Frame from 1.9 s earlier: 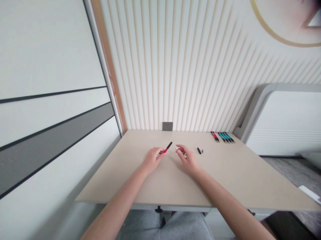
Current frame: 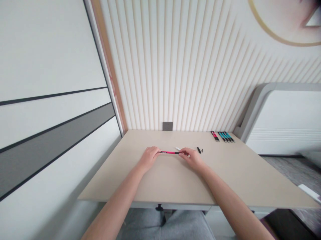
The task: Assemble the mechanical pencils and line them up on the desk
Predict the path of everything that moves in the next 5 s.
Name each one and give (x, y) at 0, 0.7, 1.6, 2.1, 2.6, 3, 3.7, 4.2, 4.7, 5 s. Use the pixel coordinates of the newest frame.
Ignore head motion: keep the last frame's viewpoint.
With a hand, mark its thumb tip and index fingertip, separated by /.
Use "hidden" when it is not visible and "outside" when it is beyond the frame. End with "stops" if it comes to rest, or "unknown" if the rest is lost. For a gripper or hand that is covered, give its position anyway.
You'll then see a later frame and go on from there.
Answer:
right hand: (180, 154)/(179, 154) (183, 150)/(182, 156) (204, 151)/(203, 152) (190, 146)/(188, 145) (185, 150)/(183, 150) (183, 152)/(182, 156) (183, 153)/(183, 152) (183, 153)/(181, 151) (185, 151)/(184, 155) (184, 152)/(181, 151)

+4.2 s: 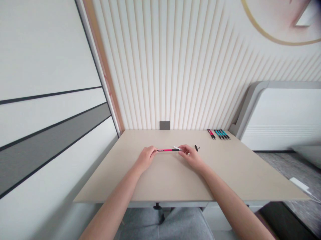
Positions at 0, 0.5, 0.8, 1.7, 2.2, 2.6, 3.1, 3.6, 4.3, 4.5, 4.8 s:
red mechanical pencil: (168, 150) (169, 151) (168, 150) (169, 150) (169, 152) (169, 152) (169, 151) (169, 150) (167, 151) (166, 151) (177, 140)
left hand: (157, 153)/(158, 152) (159, 153)/(159, 154) (156, 152)/(158, 151) (158, 151)/(159, 150) (159, 151)/(162, 152) (157, 149)/(160, 150) (158, 150)/(161, 151) (160, 153)/(160, 151) (157, 152)/(159, 150) (156, 151)/(158, 148) (155, 150)/(157, 144)
right hand: (180, 151)/(178, 150) (181, 150)/(181, 154) (180, 151)/(178, 150) (180, 152)/(178, 152) (181, 152)/(179, 155) (179, 153)/(178, 156) (179, 152)/(178, 153) (181, 151)/(180, 153) (179, 151)/(180, 158) (178, 156)/(177, 158) (187, 145)/(186, 147)

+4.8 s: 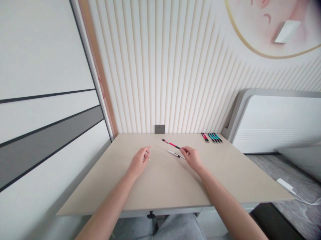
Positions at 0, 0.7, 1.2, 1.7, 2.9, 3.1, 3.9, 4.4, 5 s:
red mechanical pencil: (172, 145) (210, 136) stops
left hand: (150, 155)/(152, 149) (156, 158)/(159, 159) (157, 159)/(160, 158) (154, 156)/(156, 157) (148, 161)/(149, 162) (148, 161)/(150, 160) (148, 159)/(150, 160) (149, 157)/(152, 156) (150, 158)/(151, 158)
right hand: (182, 149)/(180, 151) (213, 140)/(214, 145) (210, 140)/(211, 143) (212, 142)/(211, 143) (175, 157)/(174, 157) (175, 156)/(173, 157) (177, 152)/(176, 150) (174, 157)/(174, 155) (175, 156)/(172, 155)

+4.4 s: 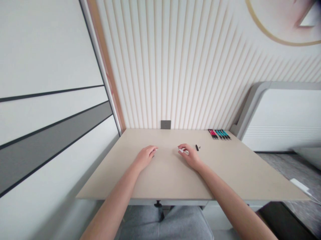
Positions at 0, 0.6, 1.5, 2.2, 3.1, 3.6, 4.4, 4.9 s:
white pencil barrel with black clip: (183, 151) (182, 150) (175, 153) (171, 156) (171, 157) (171, 157) (171, 158) (181, 146)
left hand: (156, 151)/(158, 150) (156, 152)/(157, 152) (159, 152)/(162, 152) (164, 157)/(165, 157) (162, 157)/(165, 157) (164, 158)/(167, 155) (165, 160)/(166, 157) (160, 154)/(160, 152)
right hand: (180, 151)/(179, 150) (181, 150)/(178, 149) (178, 156)/(174, 153) (175, 159)/(171, 157) (175, 159)/(171, 157) (175, 160)/(171, 157) (174, 161)/(170, 158) (180, 151)/(178, 148)

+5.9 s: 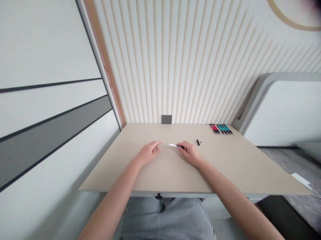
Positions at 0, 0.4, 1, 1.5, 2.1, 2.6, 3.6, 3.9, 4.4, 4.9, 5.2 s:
white pencil barrel with black clip: (177, 146) (172, 150) (172, 149) (173, 147) (171, 148) (171, 149) (178, 148) (178, 148) (178, 148) (178, 148) (171, 150)
thin white lead tube: (180, 143) (180, 143) hidden hidden hidden hidden (182, 143) (182, 144) (183, 141) (174, 148) (170, 149)
left hand: (161, 150)/(162, 145) (166, 154)/(168, 153) (166, 154)/(167, 155) (165, 152)/(167, 153) (165, 150)/(166, 150) (164, 149)/(166, 149) (162, 147)/(163, 147) (162, 148)/(165, 147) (162, 149)/(163, 151) (163, 148)/(165, 148) (164, 149)/(166, 148)
right hand: (178, 148)/(176, 146) (175, 151)/(173, 150) (176, 148)/(175, 146) (178, 146)/(177, 144) (176, 150)/(175, 148) (176, 152)/(174, 149) (187, 146)/(186, 146) (187, 146)/(187, 147) (187, 143)/(184, 142) (178, 150)/(177, 150) (174, 151)/(172, 150)

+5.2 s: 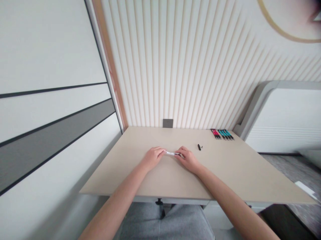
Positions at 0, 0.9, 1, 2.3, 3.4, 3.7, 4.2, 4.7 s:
white pencil barrel with black clip: (173, 154) (171, 153) (171, 153) (169, 155) (150, 141) (153, 147) (155, 151) (165, 155)
thin white lead tube: (173, 153) (174, 154) (174, 154) (180, 149) (178, 151) (177, 151) (175, 153) (173, 155)
left hand: (165, 152)/(168, 152) (167, 153)/(170, 151) (167, 153)/(170, 151) (169, 157)/(170, 156) (150, 143)/(152, 141) (155, 150)/(155, 149) (157, 152)/(156, 155) (167, 156)/(168, 157)
right hand: (176, 155)/(173, 154) (175, 155)/(173, 156) (175, 155)/(173, 156) (181, 148)/(179, 148) (180, 152)/(178, 151) (181, 155)/(177, 153) (180, 155)/(176, 155) (179, 156)/(175, 157)

